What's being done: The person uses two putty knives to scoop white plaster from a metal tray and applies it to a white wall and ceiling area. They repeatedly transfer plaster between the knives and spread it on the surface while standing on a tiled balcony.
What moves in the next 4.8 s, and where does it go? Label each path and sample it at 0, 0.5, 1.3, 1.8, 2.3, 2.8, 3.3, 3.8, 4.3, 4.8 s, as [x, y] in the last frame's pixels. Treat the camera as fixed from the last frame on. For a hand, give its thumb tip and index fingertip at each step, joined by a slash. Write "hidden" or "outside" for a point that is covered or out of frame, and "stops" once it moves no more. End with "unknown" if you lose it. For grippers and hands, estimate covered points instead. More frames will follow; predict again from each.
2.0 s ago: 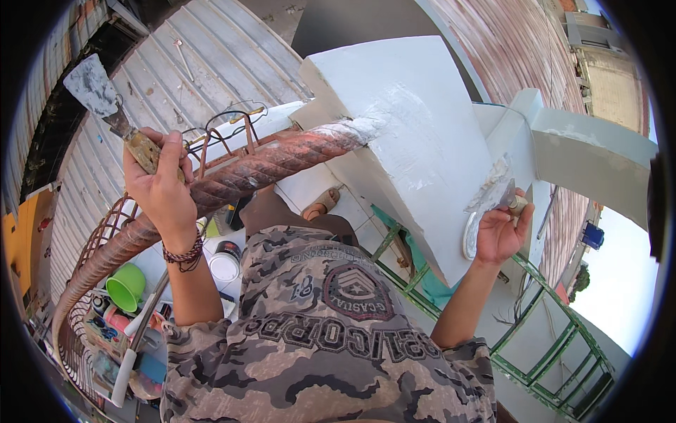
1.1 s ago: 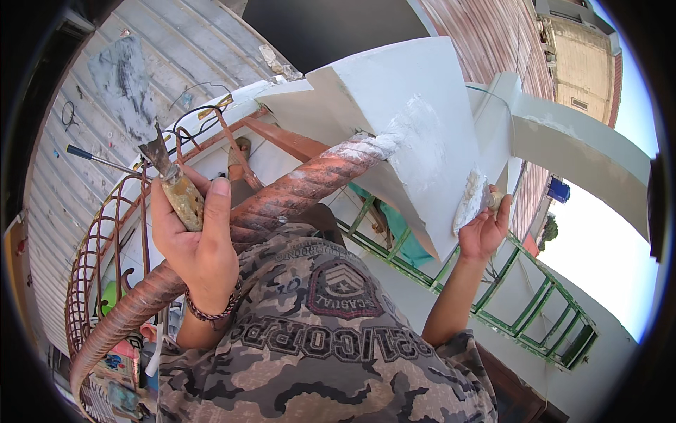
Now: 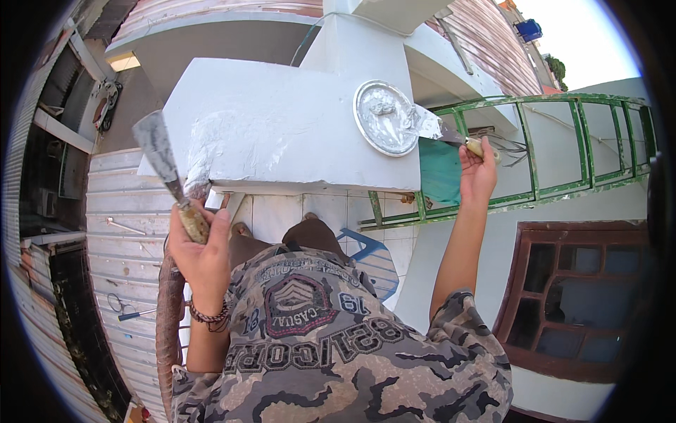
narrow putty knife with wooden handle: [171, 180] [257, 107] [194, 121] [176, 112] [158, 80] [161, 72] [196, 64] [214, 62] [219, 60] [239, 58]
wide putty knife with wooden handle: [446, 133] [380, 126] [327, 99] [300, 75] [287, 76] [285, 85] [317, 94] [312, 99] [344, 128] [328, 115]
round metal plaster tray: [386, 118] [314, 123] [273, 135] [268, 136] [251, 131] [250, 131] [271, 136] [284, 145] [285, 144] [294, 143]
left hand: [220, 211]/[208, 213] [269, 146]/[257, 136] [225, 166]/[212, 150] [220, 152]/[201, 143] [202, 124]/[181, 116] [201, 120]/[182, 111] [224, 116]/[209, 99] [241, 115]/[229, 94] [246, 112]/[234, 91] [257, 109]/[245, 91]
right hand: [485, 140]/[476, 141] [417, 122]/[411, 126] [365, 75]/[359, 78] [325, 40]/[319, 43] [315, 43]/[307, 50] [314, 56]/[306, 61] [351, 70]/[342, 72] [344, 67]/[332, 72] [384, 111]/[373, 110] [367, 94]/[356, 94]

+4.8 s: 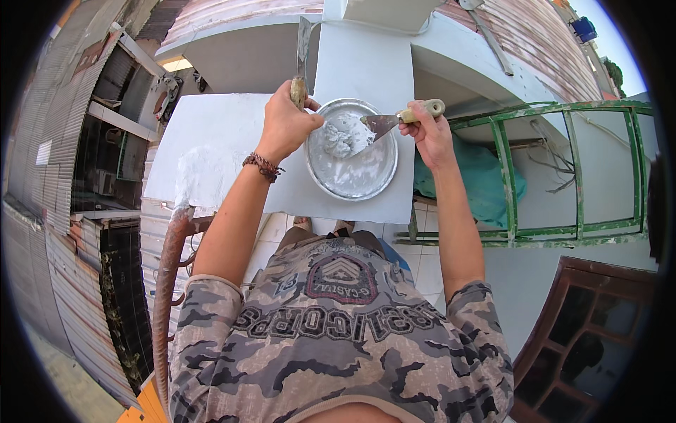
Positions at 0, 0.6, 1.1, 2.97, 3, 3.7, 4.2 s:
narrow putty knife with wooden handle: [300, 70] [304, 69] [314, 81] [281, 88] [281, 90] [272, 103] [267, 123]
wide putty knife with wooden handle: [383, 125] [408, 146] [407, 170] [403, 162] [404, 163] [383, 163] [379, 166]
round metal plaster tray: [352, 149] [350, 151] [347, 157] [341, 139] [343, 140] [339, 132] [335, 132]
left hand: [318, 117]/[307, 100] [318, 117]/[308, 100] [312, 119]/[306, 112] [299, 130]/[294, 121] [299, 131]/[294, 122] [307, 137]/[296, 133] [304, 151]/[296, 148]
right hand: [419, 107]/[410, 106] [442, 131]/[432, 129] [444, 163]/[435, 159] [437, 160]/[429, 156] [440, 163]/[432, 160] [421, 169]/[414, 168] [420, 178]/[408, 176]

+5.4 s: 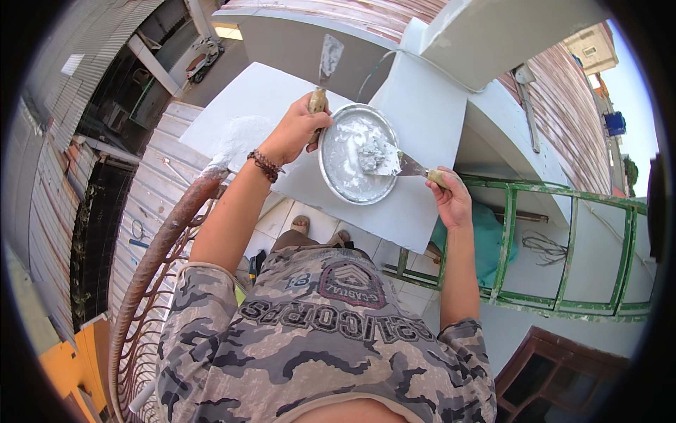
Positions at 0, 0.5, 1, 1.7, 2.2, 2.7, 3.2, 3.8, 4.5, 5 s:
narrow putty knife with wooden handle: [322, 81] [352, 69] [337, 65] [342, 107] [348, 176] [333, 173] [330, 163] [341, 162] [334, 169] [290, 133]
wide putty knife with wooden handle: [412, 167] [428, 159] [415, 106] [451, 177] [431, 175] [421, 167] [431, 161] [422, 169] [416, 187] [415, 188]
round metal plaster tray: [359, 153] [380, 146] [372, 137] [362, 149] [355, 152] stops
left hand: [335, 121]/[333, 111] [358, 108]/[356, 101] [348, 102]/[343, 97] [334, 146]/[325, 140] [335, 206]/[337, 209] [318, 210]/[321, 207] [316, 197]/[318, 196] [327, 194]/[325, 181] [297, 182]/[312, 162] [296, 173]/[289, 165]
right hand: [448, 174]/[439, 167] [444, 171]/[443, 164] [448, 140]/[440, 145] [462, 204]/[446, 198] [441, 194]/[439, 177] [432, 186]/[434, 170] [438, 184]/[444, 171] [433, 194]/[439, 181] [428, 208]/[428, 195] [426, 212]/[432, 202]

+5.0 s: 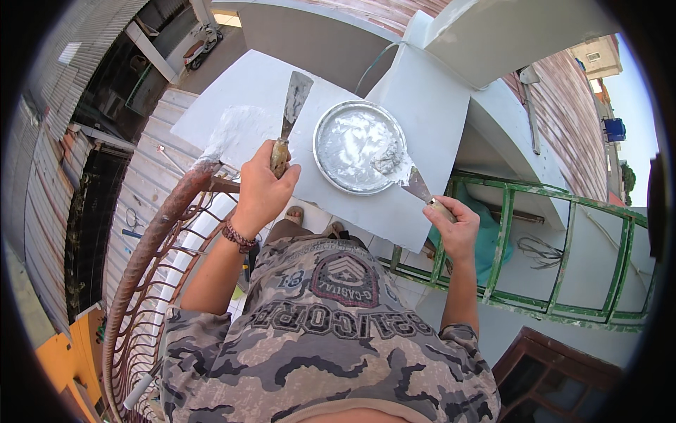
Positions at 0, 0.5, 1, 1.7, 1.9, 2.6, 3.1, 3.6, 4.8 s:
narrow putty knife with wooden handle: [287, 125] [325, 103] [327, 107] [289, 117] [288, 140] [342, 162] [349, 177] [349, 180] [337, 168]
wide putty knife with wooden handle: [416, 184] [390, 184] [404, 148] [412, 151] [415, 169] [430, 182] [440, 181] [434, 172] [420, 167]
left hand: [294, 167]/[286, 158] [311, 144]/[312, 131] [312, 149]/[314, 137] [303, 160]/[297, 152] [301, 180]/[300, 174] [334, 197]/[339, 191] [335, 207]/[338, 199] [331, 210]/[334, 202] [315, 198]/[324, 186]
right hand: [426, 210]/[432, 199] [405, 205]/[412, 193] [421, 165]/[427, 154] [423, 181]/[424, 171] [423, 201]/[420, 189] [423, 222]/[426, 202] [449, 211]/[429, 199] [447, 194]/[441, 185] [429, 186]/[433, 177]

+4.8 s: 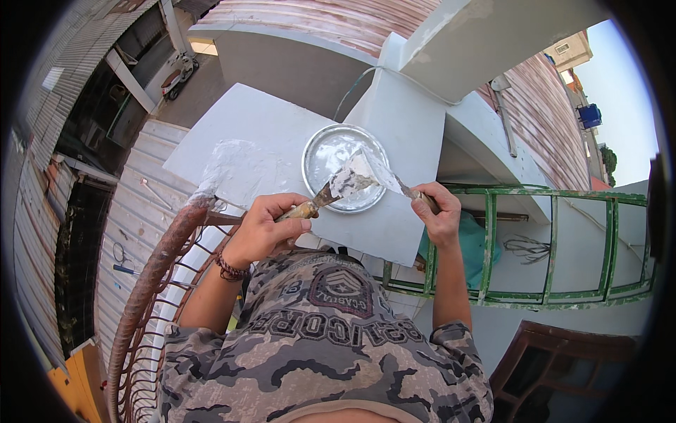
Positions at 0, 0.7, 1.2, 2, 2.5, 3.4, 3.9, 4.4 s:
narrow putty knife with wooden handle: [325, 195] [311, 182] [312, 190] [305, 195] [314, 203] [316, 198] [316, 187] [314, 192]
wide putty knife with wooden handle: [401, 185] [401, 180] [391, 189] [392, 192] [385, 194] [382, 195] [399, 203] [398, 193]
left hand: [308, 225]/[314, 212] [297, 207]/[302, 205] [300, 217]/[302, 209] [290, 221]/[294, 214] [299, 232]/[306, 230] [301, 225]/[307, 223] [298, 216]/[306, 213] [298, 219]/[302, 214]
right hand: [411, 202]/[414, 193] [413, 201]/[414, 198] [408, 213]/[394, 213] [407, 219]/[395, 215] [395, 223]/[384, 215] [394, 227]/[397, 211] [408, 219]/[413, 205] [417, 216]/[399, 218]

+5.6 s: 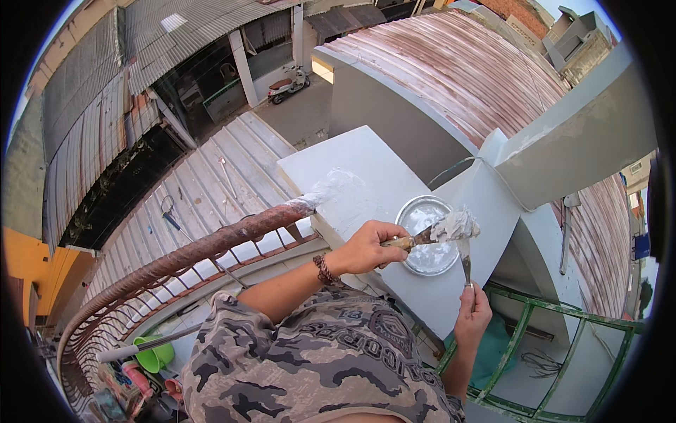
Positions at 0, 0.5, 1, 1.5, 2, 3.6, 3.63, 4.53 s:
narrow putty knife with wooden handle: [427, 236] [394, 235] [394, 221] [362, 202] [388, 238] [434, 245] [435, 245] [465, 247]
wide putty knife with wooden handle: [466, 264] [463, 251] [451, 256] [452, 273] [463, 264] [477, 266] [479, 267] [566, 223]
left hand: [402, 256]/[405, 251] [376, 255]/[379, 251] [376, 240]/[378, 237] [355, 228]/[354, 227] [374, 261]/[374, 258] [417, 269]/[415, 254] [418, 269]/[415, 254] [466, 271]/[460, 266]
right hand: [464, 284]/[466, 278] [457, 284]/[470, 275] [453, 289]/[465, 279] [463, 293]/[468, 284] [473, 295]/[478, 283] [489, 296]/[492, 279] [489, 297]/[493, 280] [574, 233]/[575, 230]

